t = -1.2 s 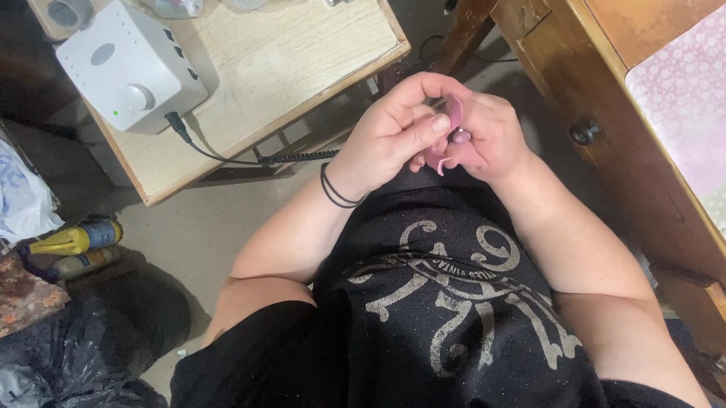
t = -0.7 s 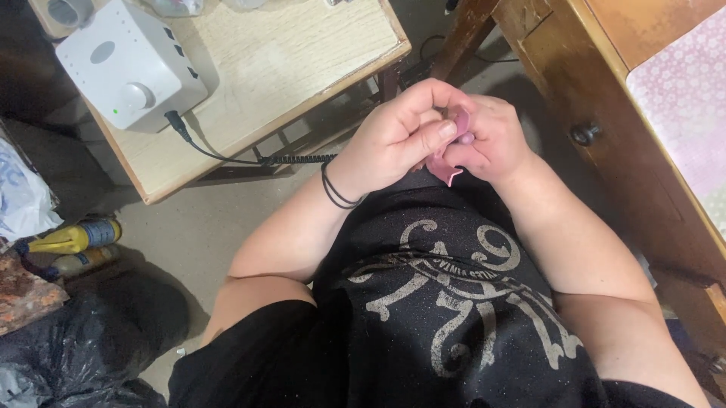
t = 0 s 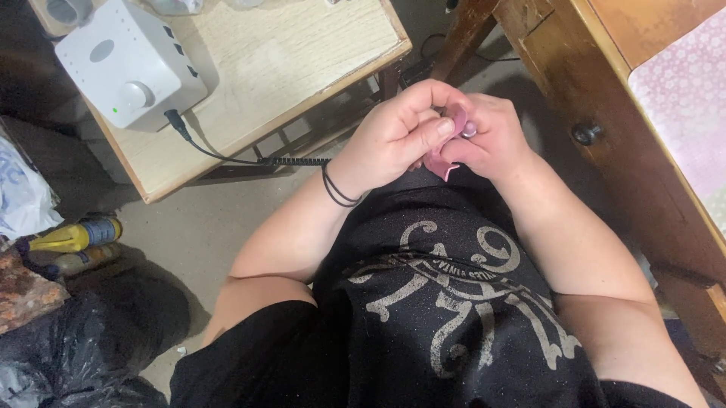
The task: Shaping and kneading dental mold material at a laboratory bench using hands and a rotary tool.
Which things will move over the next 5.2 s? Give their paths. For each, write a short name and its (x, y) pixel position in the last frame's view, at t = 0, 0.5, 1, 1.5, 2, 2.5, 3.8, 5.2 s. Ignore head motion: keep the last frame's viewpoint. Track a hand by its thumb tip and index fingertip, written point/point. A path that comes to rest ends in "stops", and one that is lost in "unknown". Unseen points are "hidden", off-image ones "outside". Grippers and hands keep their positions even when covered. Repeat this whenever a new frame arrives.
pink U-shaped dental mold: (446, 138) (447, 138) (448, 137) (448, 135) (445, 137) (443, 140) (435, 147) (417, 130)
corded rotary tool handpiece: (468, 129) (470, 130) (469, 131) (467, 132) (457, 142) (468, 127) (474, 115) (460, 120)
left hand: (452, 123)/(471, 107) (454, 123)/(471, 111) (458, 123)/(477, 110) (456, 118)/(473, 106) (452, 118)/(472, 103) (449, 117)/(462, 106) (440, 123)/(456, 112) (404, 139)/(443, 79)
right hand: (442, 160)/(453, 137) (439, 162)/(456, 139) (442, 161)/(458, 140) (438, 161)/(455, 143) (436, 155)/(450, 152) (435, 146)/(462, 134) (438, 128)/(475, 124) (422, 137)/(459, 124)

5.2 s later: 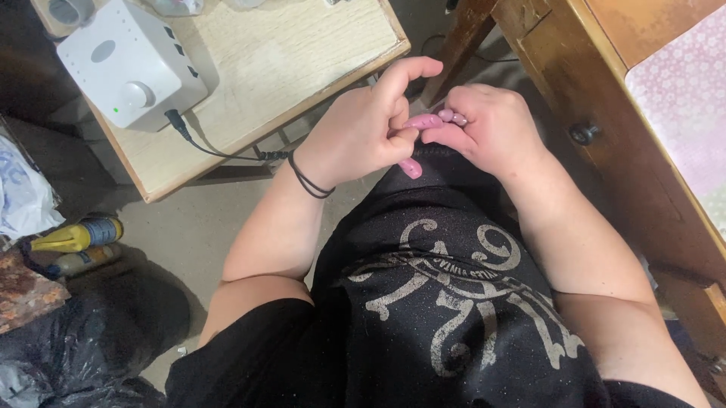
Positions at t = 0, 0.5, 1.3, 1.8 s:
pink U-shaped dental mold: (415, 129) (413, 126) (302, 53) (302, 53)
corded rotary tool handpiece: (458, 119) (447, 123) (472, 98) (465, 97)
left hand: (402, 138)/(440, 79) (403, 126)/(430, 101) (239, 63)/(211, 46) (161, 94)/(145, 30)
right hand: (421, 136)/(458, 123) (420, 136)/(458, 131) (438, 103)/(463, 112) (429, 101)/(452, 115)

